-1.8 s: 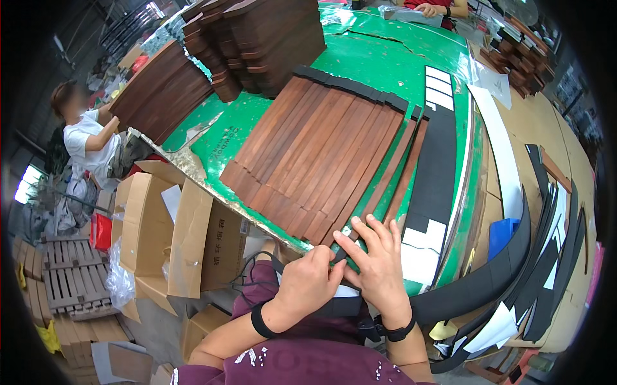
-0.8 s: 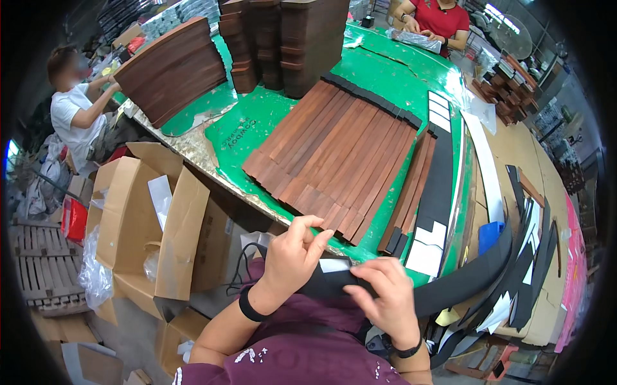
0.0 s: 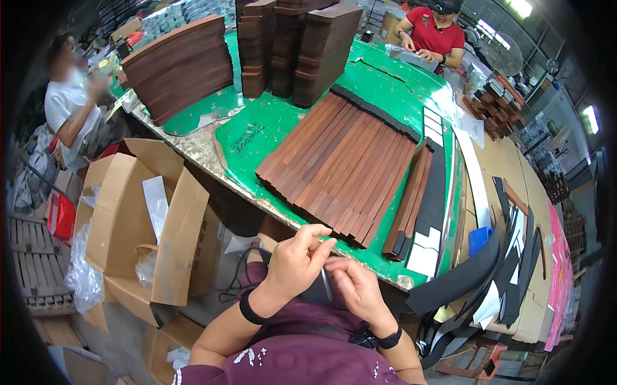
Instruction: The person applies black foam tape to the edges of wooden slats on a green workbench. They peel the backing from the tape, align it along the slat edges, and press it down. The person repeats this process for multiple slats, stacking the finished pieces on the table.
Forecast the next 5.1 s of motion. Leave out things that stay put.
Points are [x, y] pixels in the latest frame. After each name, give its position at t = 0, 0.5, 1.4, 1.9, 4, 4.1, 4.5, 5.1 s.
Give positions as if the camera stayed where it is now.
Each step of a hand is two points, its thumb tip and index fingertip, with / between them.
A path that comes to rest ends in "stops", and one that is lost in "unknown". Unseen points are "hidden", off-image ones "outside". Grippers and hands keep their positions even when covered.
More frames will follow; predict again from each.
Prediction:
black foam sheet with white backing: [318, 284] [324, 274] [320, 285] [345, 287] stops
small black foam tape piece: hidden hidden [380, 261] [386, 248] [358, 238] [358, 238] [360, 245] [359, 246]
left hand: [332, 242]/[325, 230] [327, 258]/[325, 240] [333, 256]/[330, 253] [357, 279]/[353, 267] [360, 252]/[348, 241] [359, 251]/[347, 241] [358, 258]/[348, 248] [355, 257]/[349, 252]
right hand: [332, 274]/[331, 263] [329, 283]/[330, 256] [357, 280]/[387, 252] [372, 260]/[392, 224] [360, 256]/[377, 226] [360, 256]/[377, 226] [361, 262]/[374, 231] [361, 262]/[373, 235]

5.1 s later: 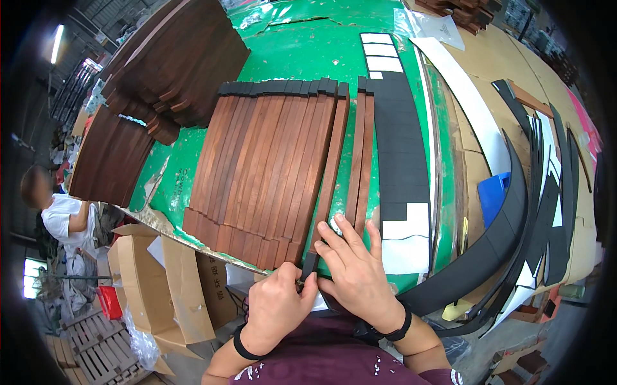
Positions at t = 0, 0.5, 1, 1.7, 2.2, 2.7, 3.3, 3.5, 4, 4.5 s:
wooden slat with black foam tip: [331, 170] [330, 173] [331, 173] [330, 174] [331, 174] [328, 180] [330, 175] [330, 173] [332, 171] [336, 183]
small black foam tape piece: [309, 265] [305, 266] [308, 265] [307, 265] [308, 264] [304, 274] [303, 272] [302, 275] [304, 270] hidden
left hand: [310, 277]/[295, 277] [309, 279]/[291, 278] [313, 274]/[296, 276] [313, 275]/[297, 276] [314, 274]/[298, 275] [318, 280]/[298, 276] [319, 272]/[305, 275] [316, 270]/[301, 272] [312, 263]/[299, 262] [289, 274]/[281, 265]
right hand: [321, 279]/[319, 248] [319, 282]/[319, 247] [322, 277]/[320, 245] [322, 277]/[319, 246] [322, 275]/[320, 245] [321, 277]/[304, 247] [324, 271]/[307, 240] [322, 269]/[306, 238] [317, 263]/[307, 231] [308, 278]/[301, 261]

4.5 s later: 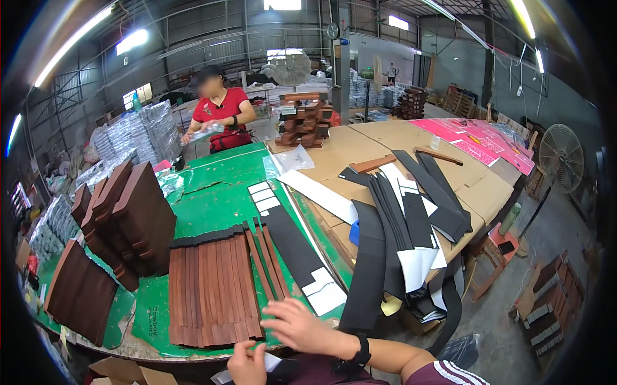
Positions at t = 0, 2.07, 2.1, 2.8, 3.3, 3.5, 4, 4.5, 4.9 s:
black foam sheet with white backing: [274, 365] [251, 374] [251, 374] [249, 371] [270, 374] [286, 376] stops
small black foam tape piece: hidden hidden hidden hidden [270, 340] [269, 336] [272, 330] stops
left hand: [261, 345]/[253, 343] [242, 352]/[240, 346] [243, 352]/[242, 346] [245, 348]/[245, 347] [262, 349]/[262, 352] [271, 351]/[267, 348] [283, 349]/[276, 342] stops
right hand: [275, 338]/[263, 323] [265, 378]/[246, 355] [265, 379]/[246, 355] [265, 377]/[263, 370] [266, 354]/[257, 335] [267, 350]/[255, 329] [272, 341]/[257, 317] stops

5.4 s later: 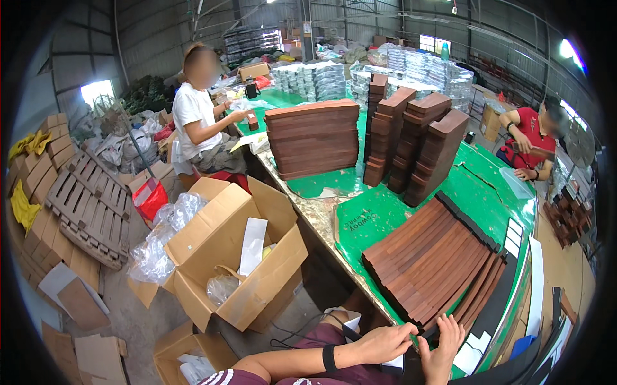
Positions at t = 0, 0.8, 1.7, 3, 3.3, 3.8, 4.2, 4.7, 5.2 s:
small black foam tape piece: [428, 331] [426, 333] [410, 350] [410, 334] stops
left hand: [409, 344]/[413, 331] [413, 346]/[410, 339] [403, 358]/[400, 346] [407, 343]/[402, 333] [407, 342]/[402, 333] [408, 341]/[403, 333] [408, 340]/[403, 333] [409, 341]/[404, 333] [404, 349]/[400, 336]
right hand: [420, 338]/[440, 317] [415, 342]/[436, 321] [401, 355]/[424, 338] [409, 347]/[426, 328] [411, 345]/[428, 327] unknown

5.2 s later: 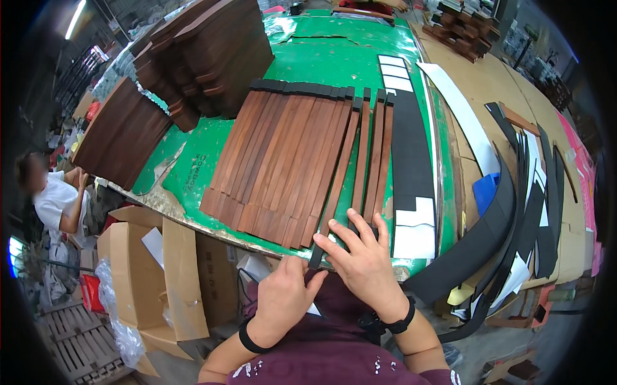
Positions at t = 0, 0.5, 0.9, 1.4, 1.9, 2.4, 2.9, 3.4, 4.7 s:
left hand: [323, 275]/[303, 266] [320, 267]/[306, 265] [324, 266]/[307, 260] [324, 262]/[309, 262] [313, 261]/[298, 261] [322, 263]/[304, 263] [320, 262]/[306, 263] [321, 262]/[305, 265] [322, 268]/[304, 263]
right hand: [331, 257]/[318, 236] [331, 258]/[322, 229] [333, 260]/[329, 228] stops

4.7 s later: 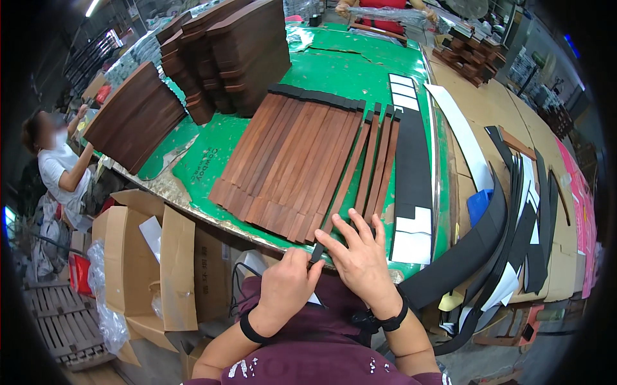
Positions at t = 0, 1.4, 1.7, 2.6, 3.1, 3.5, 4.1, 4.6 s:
black foam sheet with white backing: [313, 299] [313, 299] [313, 299] [283, 280] [309, 299] stops
small black foam tape piece: [317, 253] [342, 245] [345, 233] [345, 233] [345, 233] [345, 233] hidden hidden
small black foam tape piece: hidden hidden hidden hidden hidden [318, 253] [304, 251] [317, 244]
left hand: [322, 266]/[306, 259] [320, 271]/[306, 258] [293, 250]/[283, 246] [280, 232]/[273, 234] [290, 249]/[282, 239] [314, 265]/[304, 250] [302, 261]/[291, 252] [320, 258]/[305, 251]
right hand: [336, 251]/[317, 232] [338, 258]/[342, 224] [311, 288]/[310, 263] [285, 298]/[281, 294] [308, 277]/[303, 268] [323, 260]/[326, 229] [322, 247]/[328, 210] [325, 262]/[327, 211]

